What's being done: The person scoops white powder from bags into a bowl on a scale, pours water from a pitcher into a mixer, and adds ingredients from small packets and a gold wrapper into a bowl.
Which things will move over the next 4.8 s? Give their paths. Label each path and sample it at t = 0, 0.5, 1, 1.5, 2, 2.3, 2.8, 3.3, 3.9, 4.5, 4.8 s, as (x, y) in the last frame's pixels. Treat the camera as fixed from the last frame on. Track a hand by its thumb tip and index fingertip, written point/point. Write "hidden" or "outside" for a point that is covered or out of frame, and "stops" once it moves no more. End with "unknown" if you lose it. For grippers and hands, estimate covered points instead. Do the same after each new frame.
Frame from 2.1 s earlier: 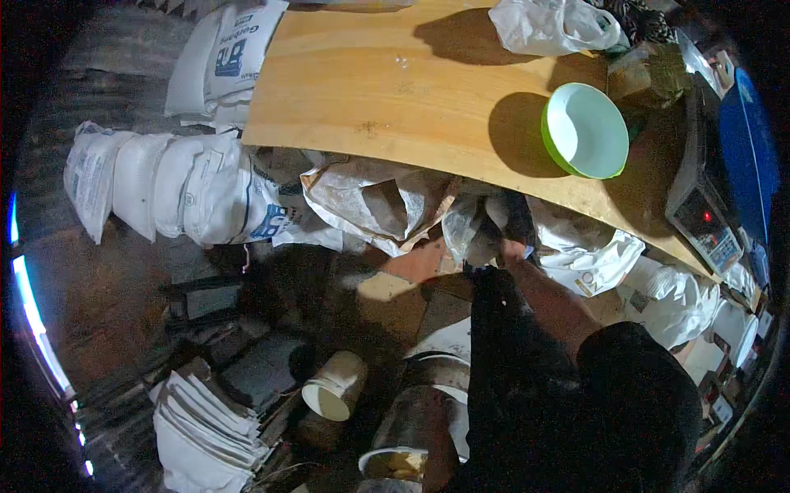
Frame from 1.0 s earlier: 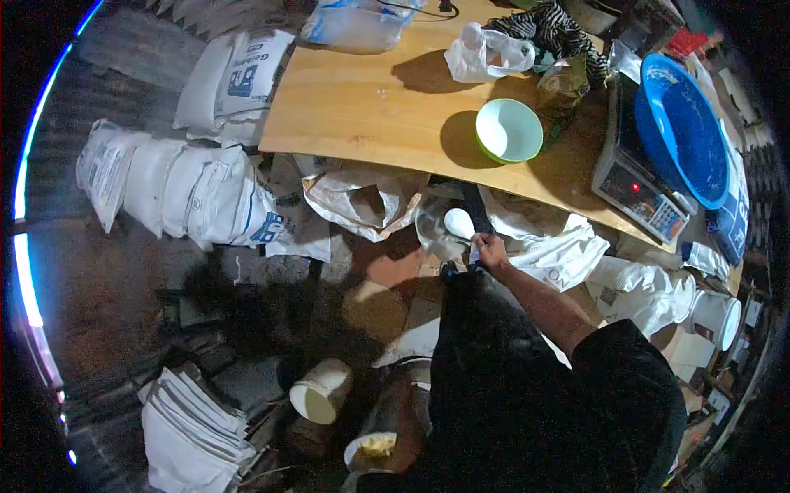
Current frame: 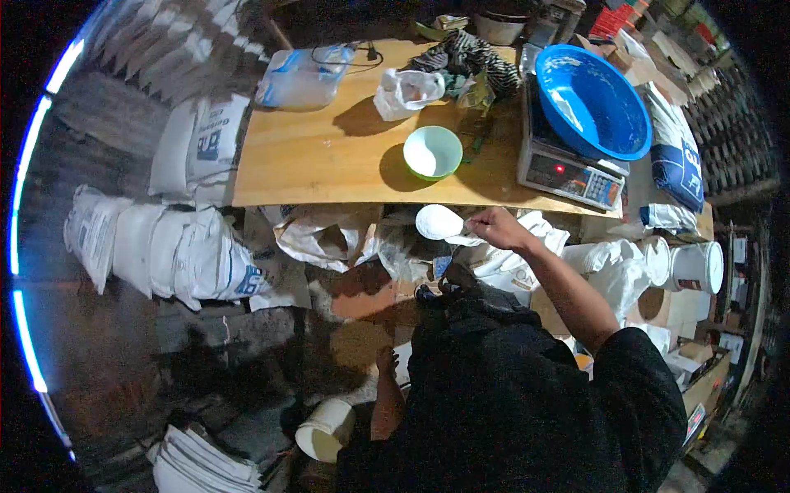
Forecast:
small green plastic scoop: (439, 222) (508, 160) (578, 88) (571, 88) (570, 82) (577, 82) (577, 81) (576, 82) (577, 74) (424, 246) (417, 255)
left hand: (388, 344)/(391, 344) (385, 327)/(387, 328) (378, 332)/(380, 332) (383, 350)/(385, 349) (386, 350)/(389, 349) (385, 348)/(388, 346) (385, 343)/(388, 341) (381, 342)/(384, 341) (382, 341)/(385, 342) (388, 352)/(393, 352) (380, 392)/(378, 391)
right hand: (467, 227)/(467, 227) (544, 166)/(542, 171) (603, 99)/(602, 111) (588, 95)/(594, 100) (591, 87)/(596, 93) (595, 92)/(599, 95) (593, 91)/(597, 96) (591, 92)/(598, 96) (595, 90)/(595, 104) (460, 252)/(454, 249) (427, 264)/(429, 267)

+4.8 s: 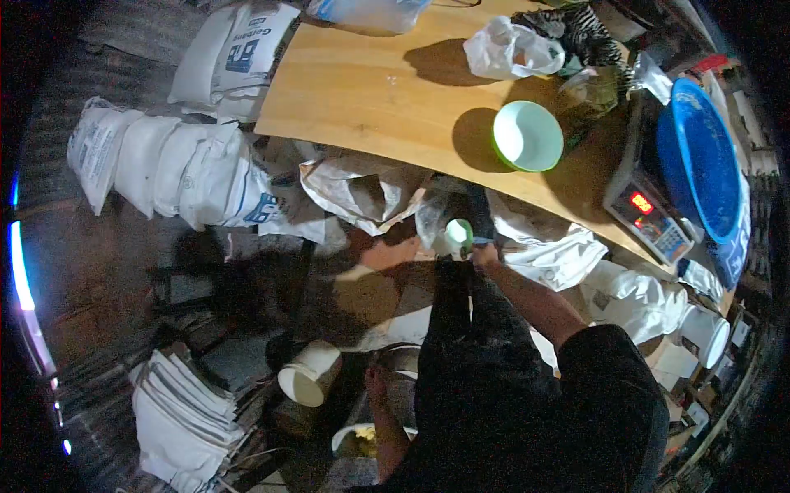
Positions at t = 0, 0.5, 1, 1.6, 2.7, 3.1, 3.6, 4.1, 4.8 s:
white sack with plastic liner: (634, 299) (634, 299) (634, 299) (634, 299) (645, 321) (653, 318) stops
left hand: (379, 365)/(377, 362) (387, 374)/(388, 373) (408, 280)/(409, 278) (463, 303)/(462, 305) (646, 338)/(656, 314) (663, 305)/(668, 289) (665, 307)/(668, 292) (662, 310)/(666, 293) (664, 314)/(667, 295)
right hand: (468, 247)/(469, 250) (469, 242)/(471, 240) (645, 273)/(653, 270) (653, 286)/(660, 281) (624, 333)/(623, 330) (648, 320)/(648, 317) (647, 292)/(647, 288) (634, 325)/(630, 329) (610, 316)/(604, 318)

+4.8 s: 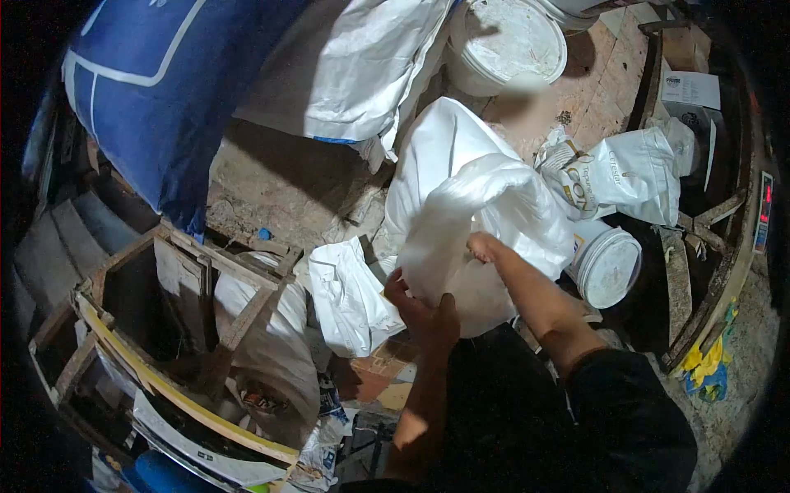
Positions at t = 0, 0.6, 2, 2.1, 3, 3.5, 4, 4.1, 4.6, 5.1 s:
large metal scoop: hidden hidden (487, 230) (492, 240) (551, 286) (593, 392) outside outside hidden outside
left hand: (446, 295)/(399, 268) (445, 301)/(396, 280) (464, 317)/(415, 300) (462, 321)/(421, 300) (395, 417)/(373, 415) (405, 406)/(392, 405) (411, 413)/(400, 410) (410, 415)/(402, 411) (403, 437)/(400, 433) (405, 454)/(413, 451)
right hand: (466, 246)/(469, 252) (450, 245)/(451, 244) (522, 257)/(517, 260) (531, 270)/(525, 271) (596, 312)/(589, 300) (658, 391)/(660, 365) outside/(677, 475) unknown

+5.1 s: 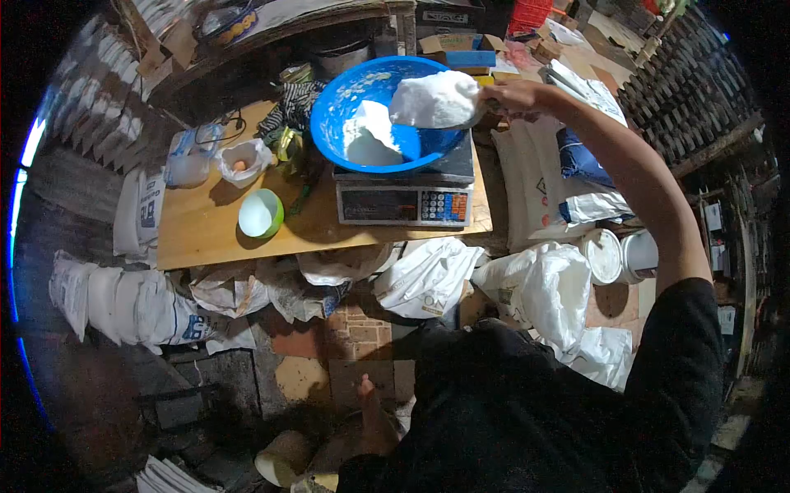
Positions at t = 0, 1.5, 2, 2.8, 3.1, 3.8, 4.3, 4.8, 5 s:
large metal scoop: (437, 101) (563, 296) hidden hidden hidden (560, 295) (570, 295) stops
left hand: (363, 375)/(360, 386) (406, 320)/(405, 327) (425, 357)/(424, 361) (428, 362)/(425, 365) (419, 370)/(415, 372) (406, 359)/(400, 356) (410, 352)/(402, 347) (431, 341)/(422, 335) (421, 344)/(412, 339)
right hand: (477, 93)/(495, 112) (564, 307)/(561, 314) (526, 297)/(524, 302) (528, 292)/(524, 297) (533, 287)/(528, 293) (563, 310)/(558, 313) (578, 312)/(572, 320) stops

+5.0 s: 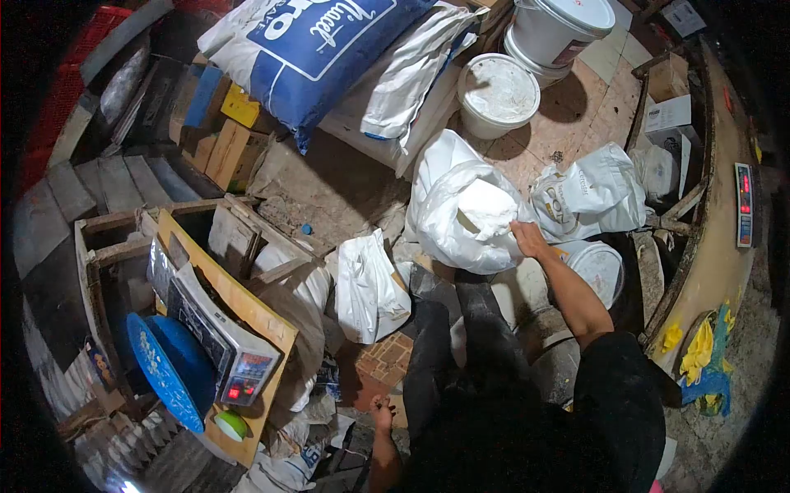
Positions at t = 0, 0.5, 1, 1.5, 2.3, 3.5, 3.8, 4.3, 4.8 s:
large metal scoop: (486, 210) (502, 216) (436, 298) (148, 412) (158, 399) (490, 217) (515, 183) (497, 171) (521, 178)
white sack with plastic liner: (464, 207) (464, 207) (464, 207) (464, 207) (464, 207) (462, 211) (466, 214) (462, 215) (481, 225)
left hand: (387, 397)/(381, 395) (388, 337)/(387, 332) (347, 306)/(404, 250) (186, 457)/(164, 430) (341, 454)/(343, 443) (460, 251)/(447, 248) (428, 265)/(424, 256) (432, 227)/(385, 206) (425, 244)/(422, 233)
right hand: (512, 224)/(515, 232) (539, 236)/(544, 248) (525, 331)/(565, 337) (139, 436)/(163, 425) (157, 385)/(146, 380) (511, 226)/(518, 223) (528, 195)/(538, 192) (515, 186)/(530, 184) (533, 192)/(547, 191)

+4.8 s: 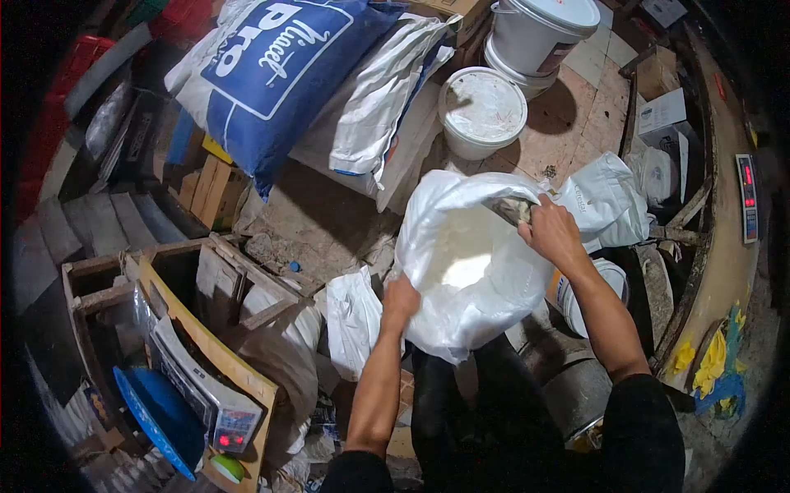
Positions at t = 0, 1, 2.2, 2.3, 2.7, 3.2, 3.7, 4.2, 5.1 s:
large metal scoop: (510, 210) (472, 250) (462, 225) (462, 225) (458, 217) (451, 234) (477, 248) (494, 280) (184, 455)
left hand: (409, 287)/(406, 275) (397, 285)/(359, 270) (405, 427)/(400, 429) (405, 427)/(401, 429) (407, 434)/(405, 437) (402, 444)/(403, 444) (373, 439)/(375, 438) (362, 353)/(375, 335) (184, 483)/(168, 458)
right hand: (525, 226)/(541, 222) (472, 261)/(477, 260) (464, 234)/(465, 232) (464, 237)/(465, 234) (466, 234)/(468, 236) (471, 247)/(476, 254) (507, 288)/(511, 291) (543, 320)/(548, 314) outside

